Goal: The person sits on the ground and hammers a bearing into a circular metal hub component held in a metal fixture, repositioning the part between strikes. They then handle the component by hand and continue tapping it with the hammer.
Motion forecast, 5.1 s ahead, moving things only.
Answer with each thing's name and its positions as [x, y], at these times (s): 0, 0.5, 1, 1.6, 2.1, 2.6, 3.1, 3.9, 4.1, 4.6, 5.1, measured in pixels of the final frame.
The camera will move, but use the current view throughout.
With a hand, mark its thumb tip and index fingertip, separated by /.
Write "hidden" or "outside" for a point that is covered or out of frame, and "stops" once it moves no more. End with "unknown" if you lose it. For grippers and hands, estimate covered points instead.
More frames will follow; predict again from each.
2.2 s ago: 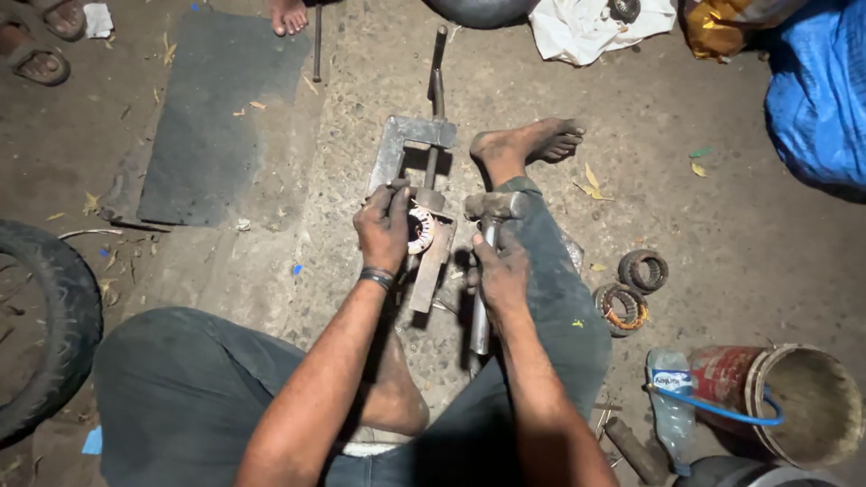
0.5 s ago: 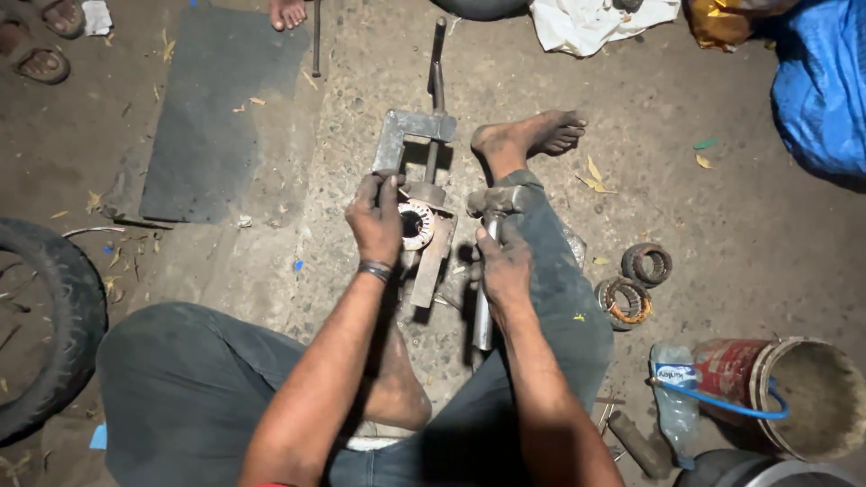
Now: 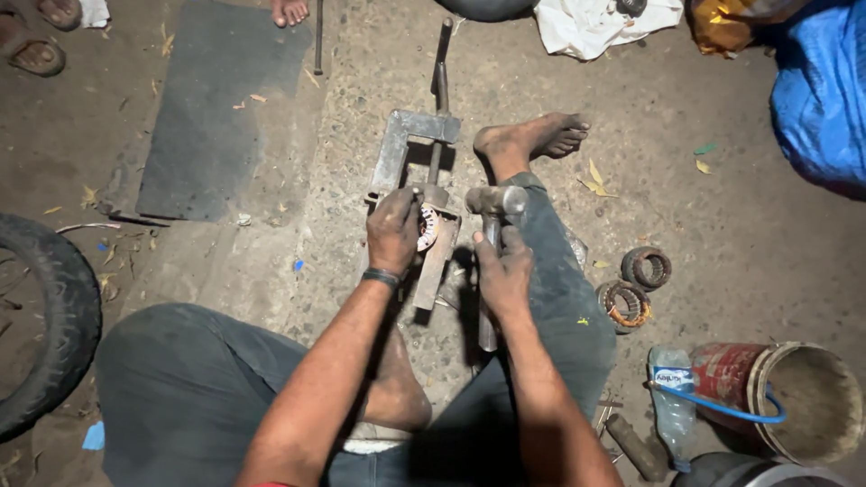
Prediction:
metal-handled hammer: [491, 238] [459, 254] [453, 230] [497, 233] [494, 234] [491, 235] [487, 226] [499, 233] [492, 232] [465, 233] [495, 235]
thin metal punch: [418, 196] [430, 207] hidden hidden [383, 194] [402, 194] [408, 194] [418, 193] [430, 202] [416, 196] [402, 191]
left hand: [414, 202]/[413, 190] [420, 210]/[422, 193] [410, 208]/[411, 194] [422, 247]/[396, 213] [383, 181]/[384, 180] [405, 195]/[405, 189] [427, 207]/[437, 194] [420, 198]/[419, 191] [427, 209]/[433, 194] [425, 215]/[429, 197] [404, 188]/[405, 184]
right hand: [475, 229]/[486, 234] [444, 255]/[459, 238] [441, 238]/[458, 244] [487, 227]/[487, 220] [483, 230]/[484, 222] [478, 232]/[479, 227] [475, 238]/[487, 220] [486, 233]/[487, 236] [479, 236]/[490, 221] [454, 244]/[464, 234] [481, 232]/[484, 237]

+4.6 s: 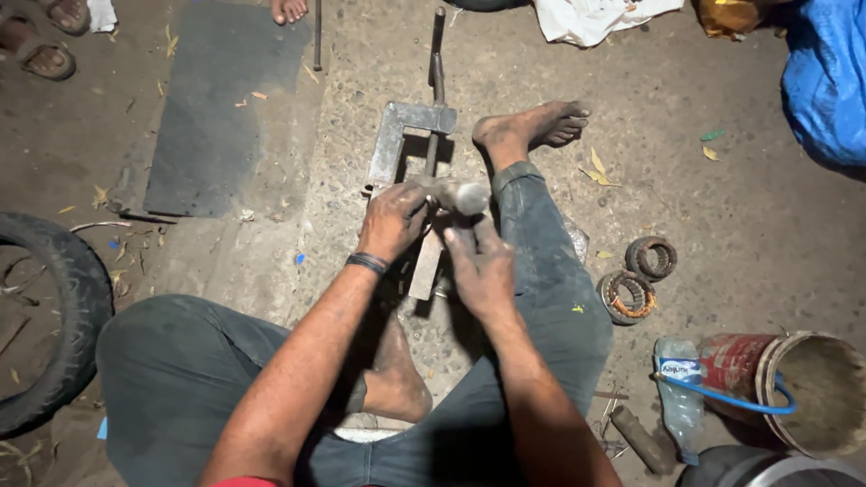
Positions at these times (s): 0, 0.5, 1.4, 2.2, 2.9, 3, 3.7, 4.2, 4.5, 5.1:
metal-handled hammer: [461, 223] [492, 225] [471, 221] [447, 210] [490, 221] [492, 223] [476, 215] [442, 209] [450, 207] [488, 216]
thin metal punch: [413, 188] [399, 183] [418, 180] [402, 178] [388, 177] [391, 177] [420, 178] hidden hidden hidden
left hand: [423, 207]/[427, 188] [401, 180]/[402, 176] [419, 184]/[412, 182] [420, 193]/[426, 172] [393, 170]/[392, 168] [396, 174]/[394, 169] [418, 186]/[416, 174] [414, 190]/[415, 178] [412, 190]/[414, 177] [429, 230]/[394, 190]
right hand: [451, 234]/[461, 224] [478, 222]/[482, 227] [459, 230]/[467, 207] [436, 222]/[450, 202] [478, 216]/[482, 219] [478, 217]/[481, 221] [462, 222]/[476, 222] [438, 228]/[443, 207] [439, 221]/[452, 215] [477, 210]/[480, 212]

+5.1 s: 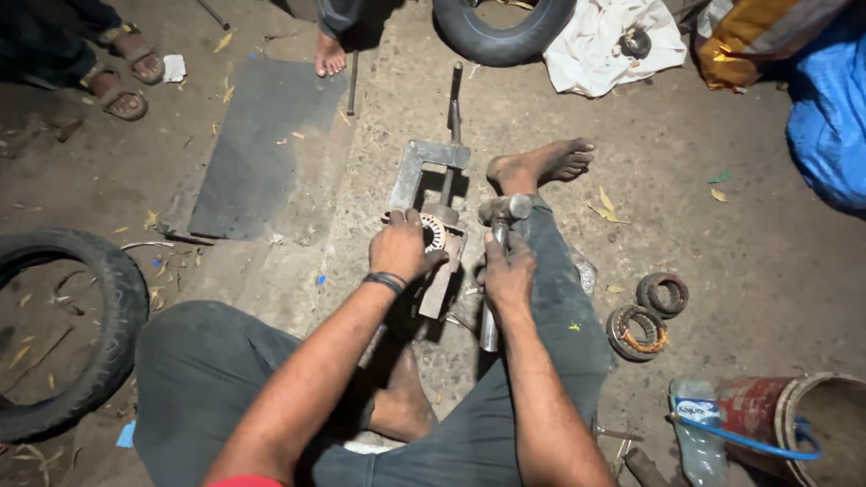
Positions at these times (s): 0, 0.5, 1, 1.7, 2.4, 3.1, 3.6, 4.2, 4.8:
metal-handled hammer: [498, 243] [496, 245] [498, 250] [495, 253] [488, 233] [494, 243] [488, 235] [469, 234] [510, 244]
thin metal punch: hidden hidden [416, 218] [417, 208] [440, 215] [424, 206] [437, 215] [420, 205] [403, 196]
left hand: [443, 256]/[412, 218] [405, 203]/[401, 198] [412, 215]/[415, 209] [420, 211]/[419, 206] [435, 226]/[436, 211] [429, 213]/[427, 208] [436, 219]/[434, 209] [437, 225]/[438, 207] [406, 195]/[409, 196]
right hand: [487, 237]/[491, 240] [485, 240]/[486, 243] [487, 245]/[489, 239] [481, 248]/[486, 244] [471, 247]/[480, 227] [484, 243]/[493, 247] [477, 245]/[487, 231] [455, 246]/[461, 230] [507, 236]/[503, 233]

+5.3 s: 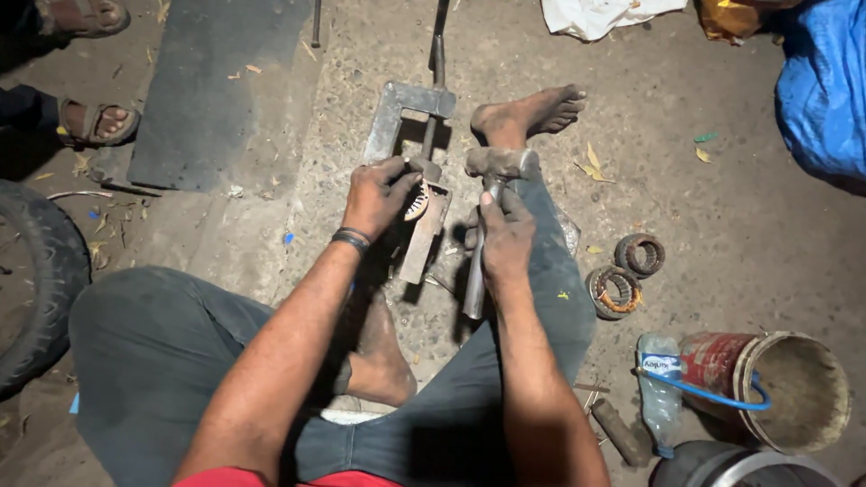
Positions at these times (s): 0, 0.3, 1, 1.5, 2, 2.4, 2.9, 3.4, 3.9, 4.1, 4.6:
metal-handled hammer: [491, 200] [487, 193] [464, 203] [490, 210] [463, 196] [453, 189] [495, 204] [481, 203] [463, 202] [457, 204] [497, 215]
thin metal punch: [414, 170] [413, 171] [411, 174] [409, 176] [408, 175] [407, 174] [406, 173] hidden hidden hidden [396, 126]
left hand: [416, 173]/[409, 166] [418, 188]/[422, 170] [417, 180]/[417, 169] [412, 182]/[403, 180] [418, 195]/[425, 176] [421, 199]/[424, 179] [412, 183]/[406, 172] [424, 199]/[425, 183] [428, 195]/[428, 181] [426, 202]/[430, 178] [403, 127]/[412, 122]
right hand: [485, 195]/[481, 194] [476, 204]/[480, 193] [452, 208]/[458, 217] [481, 205]/[480, 199] [454, 213]/[466, 203] [445, 212]/[459, 197] [484, 205]/[484, 208] [472, 217]/[481, 198] [451, 223]/[459, 205] [448, 224]/[461, 213] [494, 200]/[492, 193]

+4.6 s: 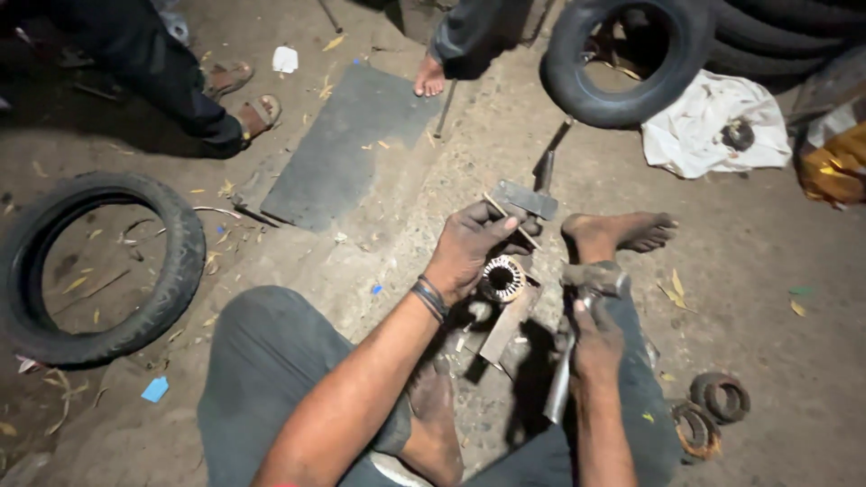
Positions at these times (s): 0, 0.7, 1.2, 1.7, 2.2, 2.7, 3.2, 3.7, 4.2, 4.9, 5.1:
metal-handled hammer: [576, 318] [569, 299] [572, 291] [572, 301] [564, 303] [561, 327] [566, 321] [562, 320] [561, 316] [540, 246] [536, 249]
thin metal punch: [510, 221] hidden hidden hidden [519, 254] [498, 251] [478, 247] [482, 242] [498, 253] hidden hidden
left hand: [517, 222]/[524, 220] [521, 261]/[524, 254] [512, 300]/[488, 246] [512, 262]/[516, 250] [525, 266]/[516, 262] [496, 236]/[502, 228] [481, 246]/[483, 243] [487, 246]/[485, 242] [497, 258]/[498, 248] [506, 248]/[512, 239] [507, 249]/[514, 238]
right hand: [577, 303]/[574, 296] [561, 290]/[559, 294] [560, 282]/[557, 285] [562, 290]/[558, 298] [558, 288]/[556, 291] [557, 296]/[551, 300] [562, 302]/[558, 315] [558, 303]/[554, 308] [547, 307]/[550, 307] [528, 265]/[541, 251] [528, 262]/[542, 251]

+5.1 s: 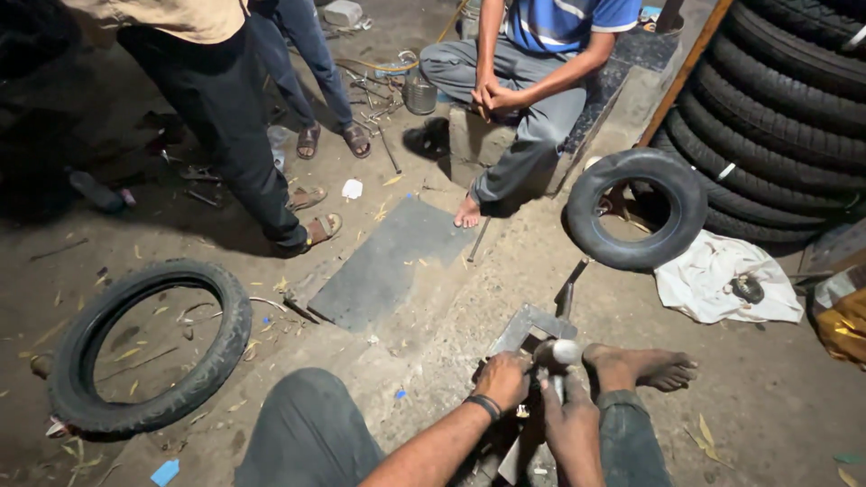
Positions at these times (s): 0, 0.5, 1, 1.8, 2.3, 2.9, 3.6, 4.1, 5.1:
metal-handled hammer: [558, 375] [576, 380] [581, 435] [579, 396] [568, 377] [587, 413] [529, 391] [537, 380] [559, 399]
thin metal punch: hidden hidden [498, 349] [519, 364] [515, 366] [494, 361] stops
left hand: [529, 371]/[537, 361] [529, 370]/[538, 358] [512, 358]/[510, 351] [519, 372]/[515, 364] [512, 378]/[513, 365] [501, 363]/[499, 358] [501, 377]/[505, 363] [503, 378]/[506, 366] [502, 365]/[498, 363]
right hand: [550, 387]/[564, 377] [563, 392]/[577, 381] [573, 416]/[582, 410] [564, 404]/[575, 405] [553, 396]/[564, 387] [576, 411]/[576, 417] [522, 398]/[541, 375] [528, 396]/[546, 386] [549, 409]/[561, 408]

